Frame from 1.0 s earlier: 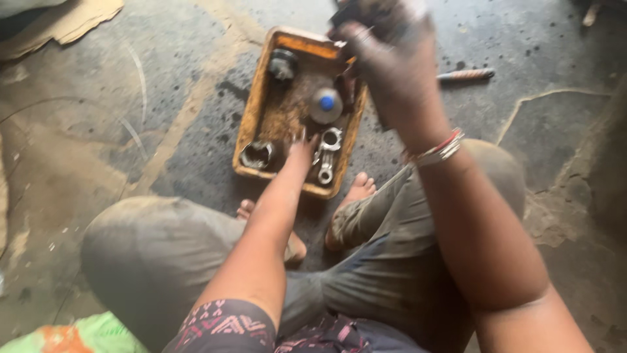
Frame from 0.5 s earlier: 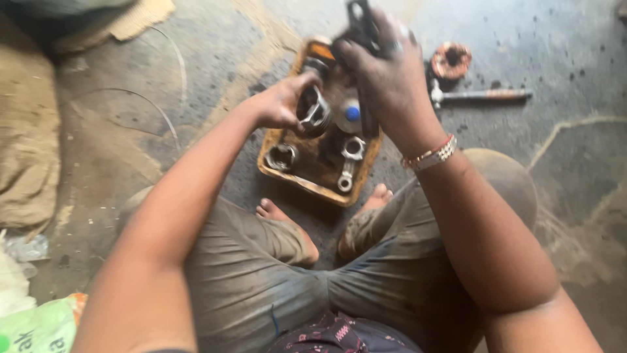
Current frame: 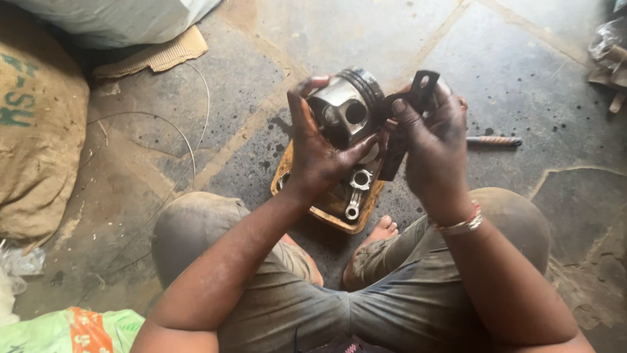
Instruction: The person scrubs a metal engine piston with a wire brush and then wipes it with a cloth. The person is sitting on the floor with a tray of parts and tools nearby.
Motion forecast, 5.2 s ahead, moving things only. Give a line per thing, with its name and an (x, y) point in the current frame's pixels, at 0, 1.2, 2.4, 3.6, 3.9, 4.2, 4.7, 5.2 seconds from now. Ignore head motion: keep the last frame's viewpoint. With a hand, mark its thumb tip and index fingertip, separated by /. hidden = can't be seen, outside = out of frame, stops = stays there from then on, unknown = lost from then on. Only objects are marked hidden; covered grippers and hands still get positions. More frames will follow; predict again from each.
metal engine piston: (346, 106) (340, 116) (330, 112) (314, 114) (325, 114) (298, 101) (333, 111) (327, 110)
flat black metal scraper: (409, 123) (395, 128) (388, 116) (387, 137) (392, 142) (393, 133) (395, 117) (379, 126)
left hand: (382, 142)/(325, 78) (365, 150)/(322, 90) (354, 140)/(313, 89) (312, 127)/(303, 74) (324, 139)/(314, 78) (314, 101)/(296, 56) (338, 136)/(322, 80) (349, 139)/(319, 86)
right hand: (397, 105)/(403, 95) (389, 123)/(403, 123) (383, 125)/(394, 113) (389, 137)/(393, 132) (386, 141)/(394, 135) (362, 136)/(365, 130) (391, 126)/(388, 114) (378, 133)/(380, 121)

